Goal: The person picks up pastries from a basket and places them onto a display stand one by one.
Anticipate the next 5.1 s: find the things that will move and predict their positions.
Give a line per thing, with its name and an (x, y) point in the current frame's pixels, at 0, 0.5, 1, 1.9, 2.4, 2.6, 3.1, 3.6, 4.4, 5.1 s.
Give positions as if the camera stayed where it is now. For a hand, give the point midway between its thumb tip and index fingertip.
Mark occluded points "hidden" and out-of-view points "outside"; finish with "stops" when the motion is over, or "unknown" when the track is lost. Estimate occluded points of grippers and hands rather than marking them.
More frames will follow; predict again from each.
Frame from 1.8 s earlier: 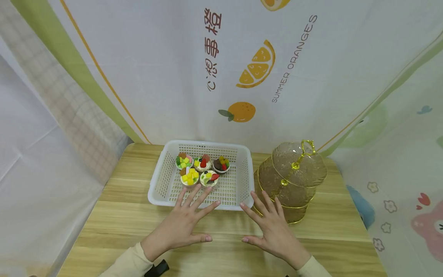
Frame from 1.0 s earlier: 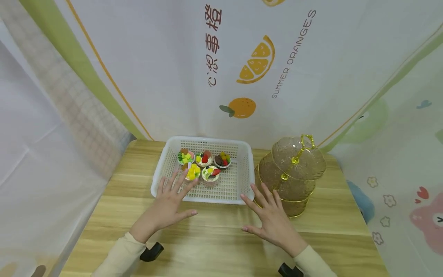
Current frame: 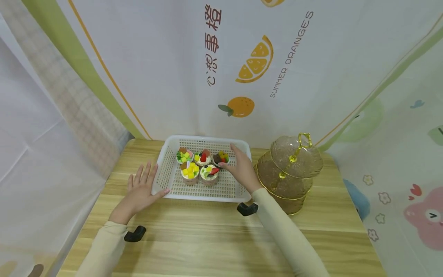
chocolate fruit cupcake in white cup: (221, 158) (221, 158) (221, 159) (222, 159) (220, 152) (218, 147) (216, 150) (241, 170) (301, 159) (298, 159)
right hand: (222, 154) (220, 151) (219, 156) (218, 160) (216, 153) (214, 148) (211, 151) (238, 171) (298, 160) (296, 162)

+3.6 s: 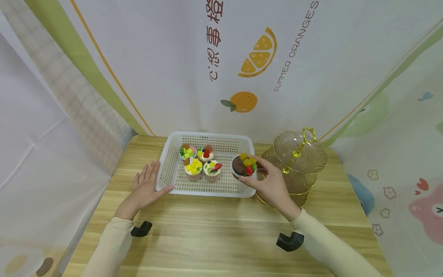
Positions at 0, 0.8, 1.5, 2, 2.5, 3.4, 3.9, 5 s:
chocolate fruit cupcake in white cup: (244, 166) (305, 154) (302, 155) stops
right hand: (241, 167) (302, 156) (300, 157) (299, 158) (303, 160) (255, 187) (218, 148) (206, 151)

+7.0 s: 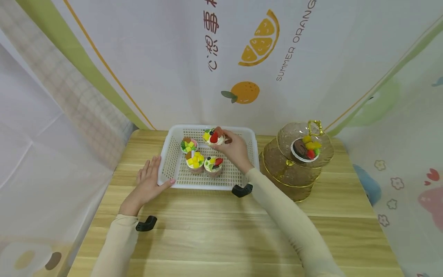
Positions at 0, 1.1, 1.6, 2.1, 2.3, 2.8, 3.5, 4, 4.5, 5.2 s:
cream tart with red berries and yellow fruit: (215, 138) (273, 163) (279, 159) stops
right hand: (213, 138) (273, 167) (276, 166) (276, 164) (276, 163) (275, 165) (274, 169) (275, 167) (274, 183) (210, 136)

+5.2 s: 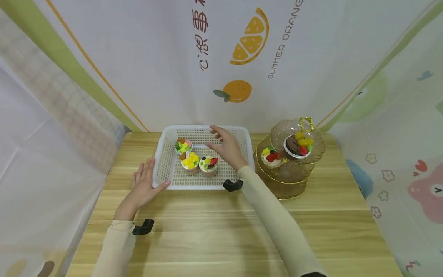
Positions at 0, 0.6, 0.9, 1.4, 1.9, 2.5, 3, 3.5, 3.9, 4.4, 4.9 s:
pink cupcake with green and yellow toppings: (183, 145) (183, 145) (183, 145) (184, 145) (184, 145) (187, 140) (195, 145) (215, 158) (248, 174) (301, 181) (311, 171)
right hand: (204, 136) (188, 138) (185, 143) (184, 146) (183, 147) (185, 143) (193, 149) (214, 161) (248, 177) (301, 185) (313, 173)

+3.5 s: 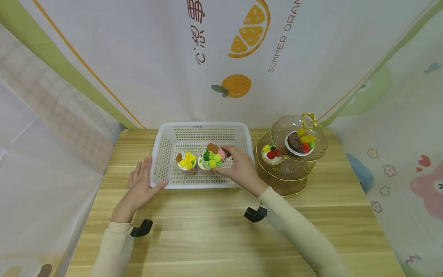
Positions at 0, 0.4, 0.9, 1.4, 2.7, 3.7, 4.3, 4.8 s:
pink cupcake with green and yellow toppings: (214, 157) (248, 173) (303, 180) (313, 169) (305, 158) (302, 159) stops
right hand: (213, 160) (248, 176) (303, 183) (315, 171) (304, 158) (301, 159) (315, 168) (296, 190)

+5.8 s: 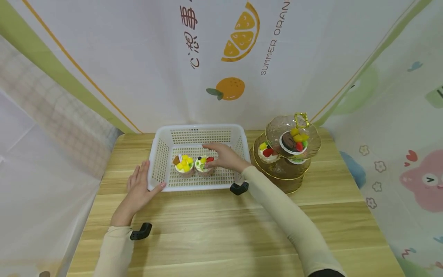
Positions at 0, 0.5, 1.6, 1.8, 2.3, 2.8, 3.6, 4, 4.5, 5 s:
cream cupcake with strawberry and kiwi: (204, 165) (204, 164) (204, 163) (204, 160) (205, 155) (251, 189) (276, 189) (274, 185) (275, 183) (273, 177)
right hand: (199, 156) (199, 162) (201, 163) (201, 159) (204, 156) (248, 190) (276, 190) (273, 187) (274, 185) (272, 180)

